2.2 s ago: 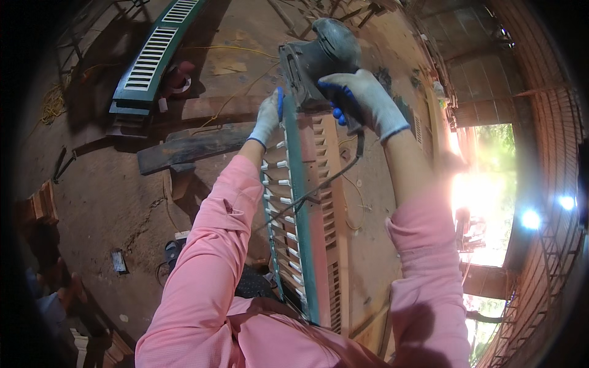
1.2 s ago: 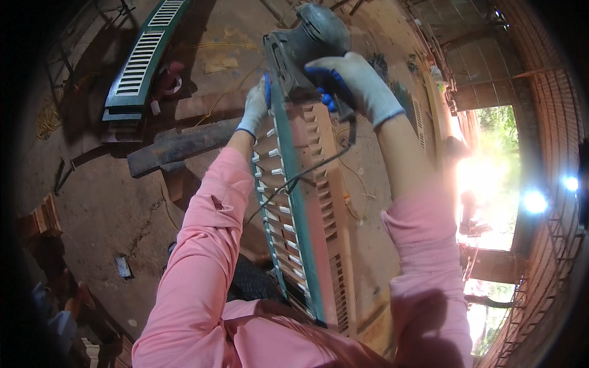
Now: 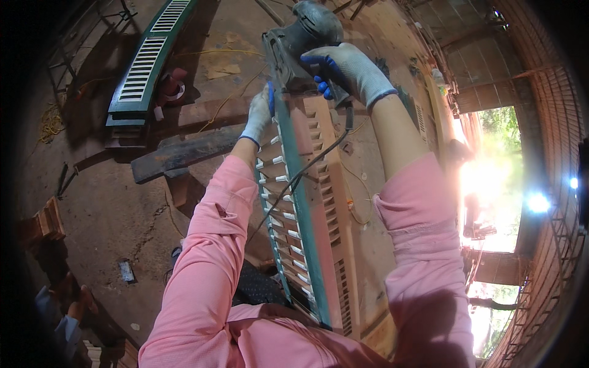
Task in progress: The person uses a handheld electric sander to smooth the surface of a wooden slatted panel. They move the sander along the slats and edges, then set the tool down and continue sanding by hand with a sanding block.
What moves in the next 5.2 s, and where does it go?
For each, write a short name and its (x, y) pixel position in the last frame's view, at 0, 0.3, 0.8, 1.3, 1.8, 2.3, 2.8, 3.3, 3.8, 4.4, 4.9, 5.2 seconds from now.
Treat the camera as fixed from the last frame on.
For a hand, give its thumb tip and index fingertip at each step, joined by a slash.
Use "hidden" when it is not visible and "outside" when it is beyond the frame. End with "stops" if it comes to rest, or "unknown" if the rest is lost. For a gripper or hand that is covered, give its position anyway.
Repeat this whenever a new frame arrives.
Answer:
gray-green electric sander: (300, 46) (293, 41) (329, 85) (321, 107) (320, 85) (305, 57) (326, 114) (308, 64) (340, 204) (342, 227) (353, 300) (352, 280)
reddish wooden slatted shutter with a green side: (306, 216) (303, 214) (308, 220) (311, 223) (310, 225) (309, 218) (311, 221) (308, 219) (300, 239) (304, 257) (308, 268) (298, 251)
left hand: (264, 85)/(272, 93) (260, 81)/(268, 92) (269, 82)/(269, 90) (266, 82)/(272, 91) (272, 86)/(275, 93) (269, 85)/(273, 94) (268, 81)/(273, 93) (262, 80)/(270, 92) (258, 76)/(267, 86) (319, 113)/(324, 99) (308, 125)/(305, 119) (303, 117)/(303, 110)
right hand: (305, 59)/(305, 66) (300, 51)/(306, 64) (339, 104)/(339, 117) (330, 135)/(340, 149) (326, 108)/(334, 122) (313, 75)/(323, 90) (335, 148)/(342, 159) (314, 80)/(323, 96) (347, 245)/(358, 236) (349, 263)/(359, 262) (353, 330)/(355, 322) (346, 313)/(353, 310)

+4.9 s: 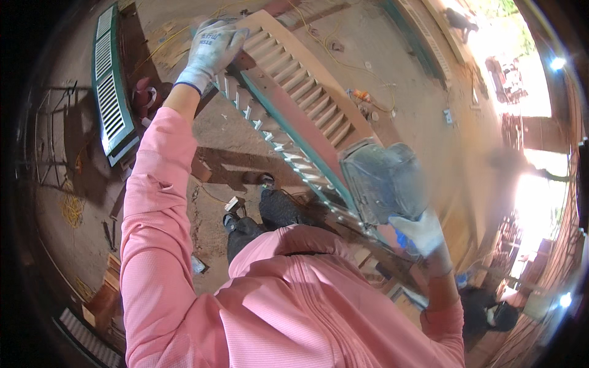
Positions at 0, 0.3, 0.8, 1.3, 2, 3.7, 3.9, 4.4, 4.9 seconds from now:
gray-green electric sander: (382, 182) (362, 157) (383, 162) (409, 246) (410, 251) (262, 356) (256, 355) (253, 355) (282, 322)
reddish wooden slatted shutter with a green side: (322, 166) (309, 152) (342, 210) (325, 188) (373, 229) (324, 232) (320, 229) (326, 230) (346, 231)
left hand: (241, 36)/(239, 34) (237, 33)/(237, 29) (214, 32)/(214, 23) (210, 20)/(211, 15) (289, 161)/(305, 139) (211, 195)/(237, 191) (209, 192)/(238, 188) (247, 231)/(268, 215) (318, 262)/(334, 254)
right hand: (392, 219)/(396, 209) (370, 198)/(382, 193) (332, 160)/(332, 154) (394, 274)/(402, 261) (381, 262)/(391, 256) (243, 357)/(247, 362) (237, 357)/(239, 361) (237, 355)/(237, 358) (268, 318)/(266, 319)

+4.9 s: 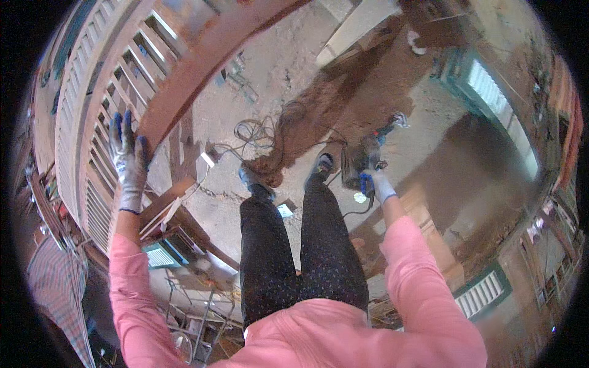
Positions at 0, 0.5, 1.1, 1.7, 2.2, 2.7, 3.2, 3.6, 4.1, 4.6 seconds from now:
gray-green electric sander: (361, 163) (348, 118) (361, 110) (367, 117) stops
reddish wooden slatted shutter with a green side: (156, 55) (125, 79) (50, 163) (138, 79) (129, 46) (101, 55) (71, 139) stops
blue electric sander: hidden hidden hidden hidden (146, 53) (146, 53) (146, 53) (146, 53) (146, 53) (154, 63)
left hand: (140, 135)/(127, 112) (122, 159)/(107, 135) (86, 206)/(70, 193) (134, 142)/(116, 117) (127, 143)/(116, 119) (107, 169)/(94, 153) (196, 113)/(187, 104) (180, 55)/(171, 47) (188, 43)/(180, 40) (184, 83)/(191, 83)
right hand: (362, 170)/(363, 174) (349, 128)/(351, 129) (351, 118)/(359, 118) (329, 155)/(338, 149) (285, 191)/(287, 186) (276, 157)/(278, 151) (243, 102)/(246, 82) (221, 97)/(226, 77) stops

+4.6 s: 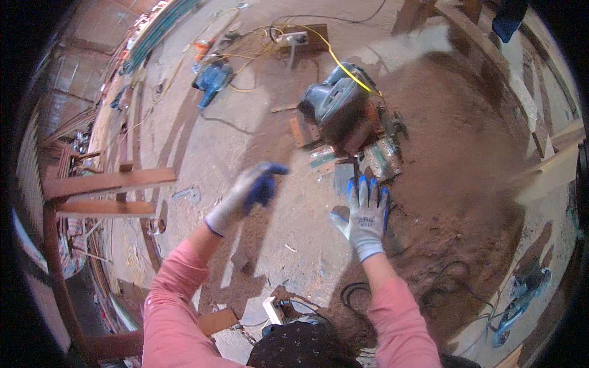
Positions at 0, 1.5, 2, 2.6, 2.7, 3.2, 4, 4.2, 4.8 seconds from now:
blue electric sander: (213, 79) (288, 176) (286, 170) (361, 318) (387, 340) hidden hidden hidden hidden
left hand: (266, 166)/(280, 170) (271, 203)/(248, 196) (209, 174)/(211, 169) (327, 294)/(352, 275) (359, 313)/(384, 295) outside unknown
right hand: (332, 216)/(352, 181) (416, 196)/(440, 154) (299, 191)/(304, 180) (385, 360)/(394, 306) outside/(422, 325) unknown

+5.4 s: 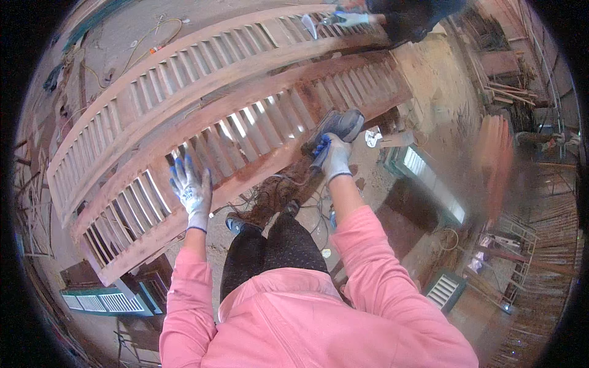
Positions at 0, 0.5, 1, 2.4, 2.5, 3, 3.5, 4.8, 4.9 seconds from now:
blue electric sander: (336, 129) (367, 104) (345, 125) (344, 132) (330, 140) (331, 127) (381, 109) (357, 129) (360, 126)
left hand: (205, 173)/(185, 158) (201, 176)/(182, 163) (199, 180)/(181, 165) (385, 119)/(366, 109) (370, 126)/(352, 120) (360, 118)/(345, 111) (411, 101)/(397, 96) (381, 118)/(367, 113) (390, 113)/(376, 111)
right hand: (327, 131)/(327, 133) (363, 102)/(363, 105) (346, 143)/(348, 141) (372, 136)/(365, 131) (355, 143)/(351, 140) (349, 139)/(345, 134) (401, 117)/(395, 112) (371, 136)/(364, 133) (378, 133)/(372, 129)

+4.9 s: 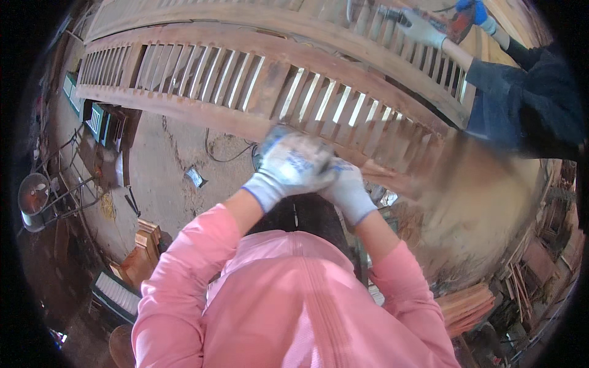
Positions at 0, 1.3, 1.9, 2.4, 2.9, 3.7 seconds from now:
blue electric sander: (290, 150) (302, 141) (296, 139) (373, 169) (407, 191) (397, 173)
left hand: (336, 174)/(327, 154) (350, 165)/(335, 148) (341, 165)/(331, 148) (390, 208)/(395, 195) (416, 208)/(425, 204) (412, 200)/(428, 182)
right hand: (314, 180)/(318, 171) (324, 173)/(330, 159) (318, 171)/(324, 160) (367, 202)/(371, 198) (388, 202)/(399, 193) (358, 152)/(360, 136)

